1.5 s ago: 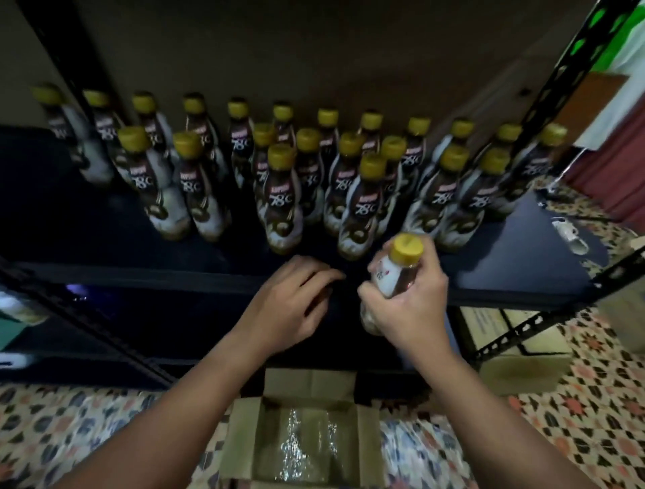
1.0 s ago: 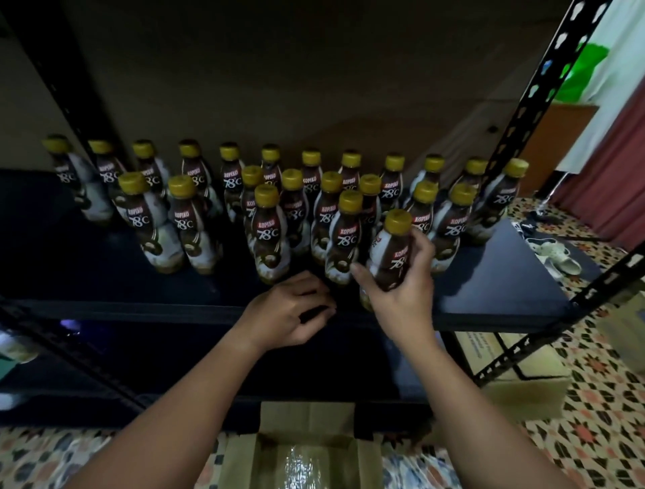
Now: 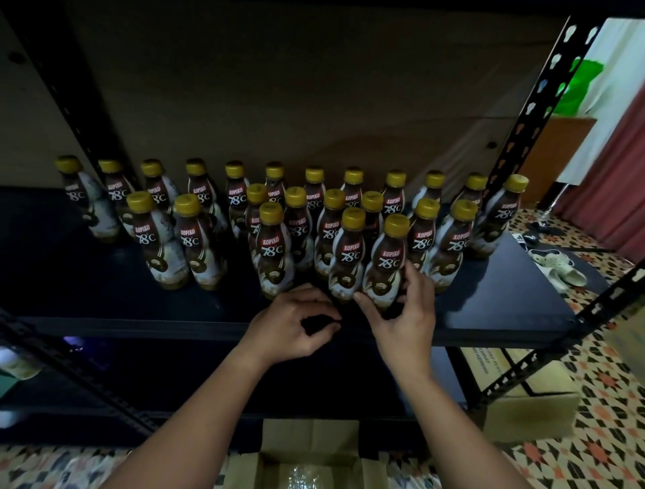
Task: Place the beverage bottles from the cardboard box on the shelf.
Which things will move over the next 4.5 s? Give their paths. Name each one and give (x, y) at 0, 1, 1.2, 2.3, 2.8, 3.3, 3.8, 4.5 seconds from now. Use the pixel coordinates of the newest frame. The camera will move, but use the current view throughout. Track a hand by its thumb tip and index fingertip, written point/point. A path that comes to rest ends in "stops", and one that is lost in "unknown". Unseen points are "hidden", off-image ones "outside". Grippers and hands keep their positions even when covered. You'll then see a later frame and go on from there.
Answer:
brown coffee bottle with yellow cap: (386, 262) (387, 262) (388, 262) (360, 263) stops
brown coffee bottle with yellow cap: (158, 242) (158, 242) (158, 242) (146, 240) (72, 227) (69, 225) (63, 225) (52, 223)
brown coffee bottle with yellow cap: (200, 243) (200, 243) (200, 243) (182, 241) (112, 230) (112, 230) (109, 230) (105, 231)
left hand: (338, 325)/(340, 316) (339, 322)/(341, 317) (339, 323)/(340, 316) (164, 263)/(120, 212) (91, 252)/(46, 212) (90, 253)/(27, 218) (84, 253)/(29, 221) (76, 250)/(18, 218)
right hand: (360, 295)/(402, 260) (368, 295)/(409, 258) (365, 296)/(411, 258) (167, 263)/(201, 223) (96, 260)/(129, 230) (101, 265)/(133, 228) stops

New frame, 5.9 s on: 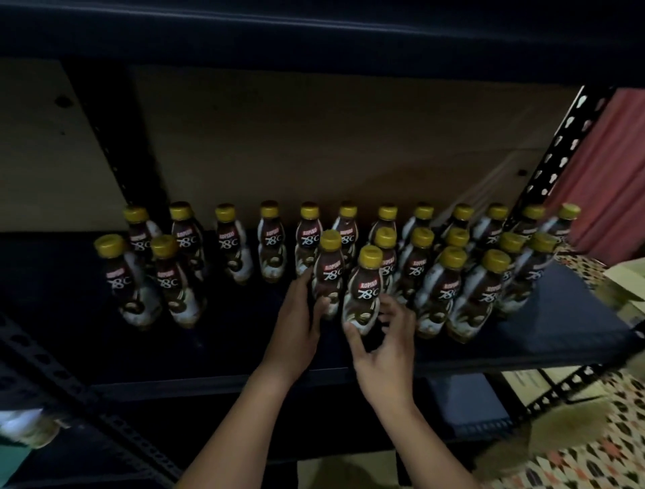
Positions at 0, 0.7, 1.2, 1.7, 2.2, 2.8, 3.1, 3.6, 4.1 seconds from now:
brown coffee bottle with yellow cap: (326, 275) (231, 280) (225, 279) stops
brown coffee bottle with yellow cap: (363, 292) (276, 278) (267, 277) stops
left hand: (326, 296)/(319, 264) (223, 310)/(209, 283) (239, 315)/(217, 293) (238, 316)/(212, 298) (239, 317)/(213, 301) (237, 317)/(213, 302) (220, 321)/(203, 318) (387, 309)/(357, 281) (386, 295)/(364, 264)
right hand: (347, 326)/(378, 297) (260, 311)/(289, 269) (256, 314)/(282, 275) (258, 315)/(285, 276) (261, 313)/(288, 272) (258, 312)/(289, 270) (289, 325)/(312, 281) (417, 313)/(451, 286) (418, 304)/(441, 274)

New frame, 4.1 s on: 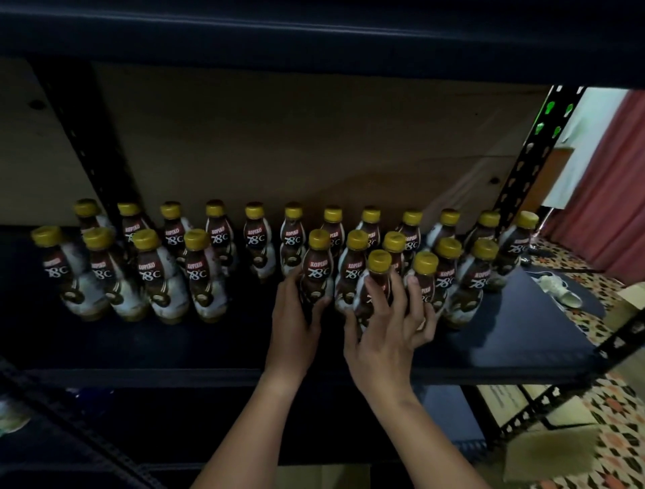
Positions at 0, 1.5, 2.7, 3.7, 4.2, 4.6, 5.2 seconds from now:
brown coffee bottle with yellow cap: (419, 287) (419, 287) (419, 287) (419, 287) (415, 294) (469, 306) (514, 279)
brown coffee bottle with yellow cap: (315, 274) (253, 278) stops
brown coffee bottle with yellow cap: (373, 292) (292, 277) stops
left hand: (324, 298)/(305, 265) (264, 314)/(236, 286) (259, 315)/(235, 287) (246, 330)/(234, 314) (372, 306)/(337, 260) (365, 296)/(334, 261) (367, 296)/(337, 261)
right hand: (354, 308)/(371, 278) (282, 316)/(313, 264) (284, 312)/(311, 271) (306, 330)/(323, 285) (393, 306)/(447, 270) (445, 319)/(499, 291) (501, 291)/(548, 264)

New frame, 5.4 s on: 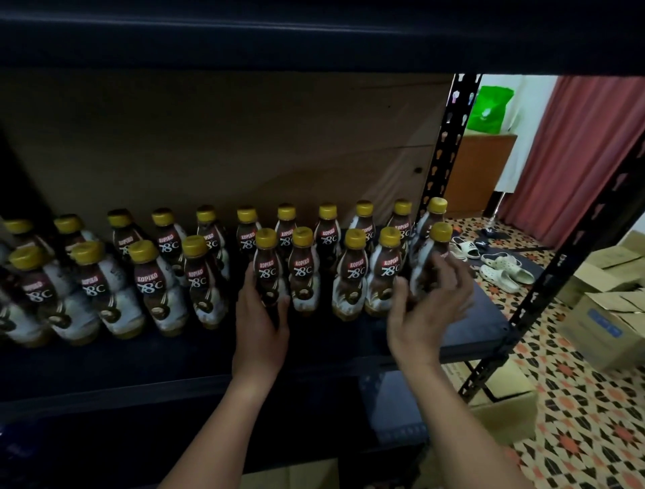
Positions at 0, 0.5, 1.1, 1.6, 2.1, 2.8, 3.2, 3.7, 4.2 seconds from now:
brown coffee bottle with yellow cap: (269, 270) (250, 279) stops
brown coffee bottle with yellow cap: (303, 271) (302, 269) (293, 274) (291, 275) stops
brown coffee bottle with yellow cap: (351, 275) (351, 275) (351, 275) (351, 275) (351, 275) (351, 275) (350, 273) (334, 271) (334, 271)
brown coffee bottle with yellow cap: (384, 272) (384, 272) (384, 272) (384, 272) (384, 272) (386, 268) (381, 270) (364, 268) (365, 269)
left hand: (284, 294)/(252, 260) (268, 312)/(233, 275) (259, 317)/(249, 304) (261, 318)/(250, 305) (261, 316)/(247, 305) (336, 312)/(316, 288) (360, 300)/(333, 279) (343, 304)/(320, 284) (343, 306)/(323, 290)
right hand: (402, 275)/(435, 255) (286, 296)/(299, 251) (283, 299)/(310, 254) (284, 302)/(306, 258) (282, 304)/(306, 259) (370, 297)/(391, 271) (377, 303)/(395, 257) (361, 298)/(387, 253) (363, 298)/(381, 261)

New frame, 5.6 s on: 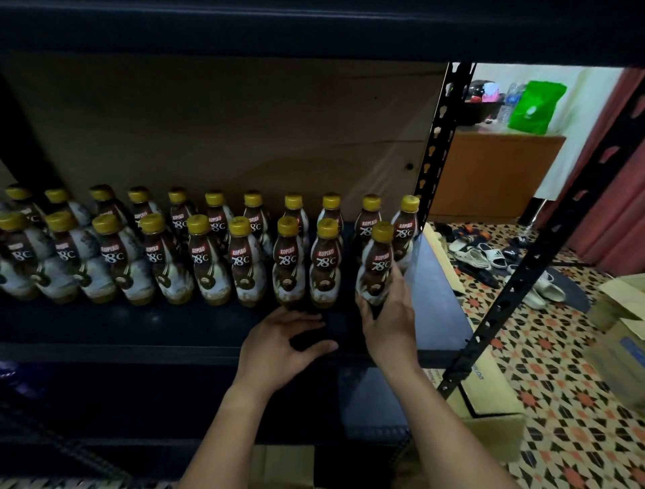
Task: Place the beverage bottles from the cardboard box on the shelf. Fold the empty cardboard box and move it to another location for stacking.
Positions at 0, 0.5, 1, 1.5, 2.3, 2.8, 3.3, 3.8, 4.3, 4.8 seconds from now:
cardboard box with blue print: (280, 469) (280, 469) (280, 469) (280, 469) (280, 469) outside outside outside outside outside
left hand: (337, 342)/(325, 322) (337, 344)/(326, 322) (334, 342)/(324, 326) (269, 411)/(261, 422) outside outside outside outside outside outside
right hand: (363, 296)/(391, 258) (359, 295)/(388, 255) (353, 302)/(397, 260) (294, 392)/(308, 382) outside outside outside outside outside outside/(321, 469)

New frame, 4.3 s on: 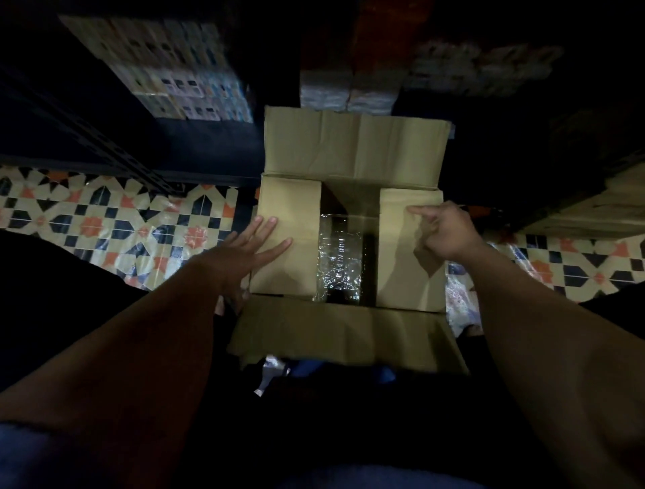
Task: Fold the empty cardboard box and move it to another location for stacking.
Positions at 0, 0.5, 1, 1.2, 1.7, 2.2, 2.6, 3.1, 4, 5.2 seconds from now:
cardboard box with blue print: (348, 247) (349, 241) (349, 242) (349, 240) (351, 241) (350, 239) (367, 206) hidden hidden hidden
left hand: (242, 304)/(286, 233) (278, 287)/(258, 213) (283, 275)/(251, 193) (281, 277)/(266, 214) (291, 207)/(266, 197) (276, 190)/(264, 211) (229, 101)/(202, 150) unknown
right hand: (429, 244)/(412, 213) (412, 195)/(456, 168) (459, 159)/(431, 181) (437, 205)/(445, 191) (435, 207)/(437, 219) (432, 203)/(436, 224) (528, 135)/(530, 168) unknown

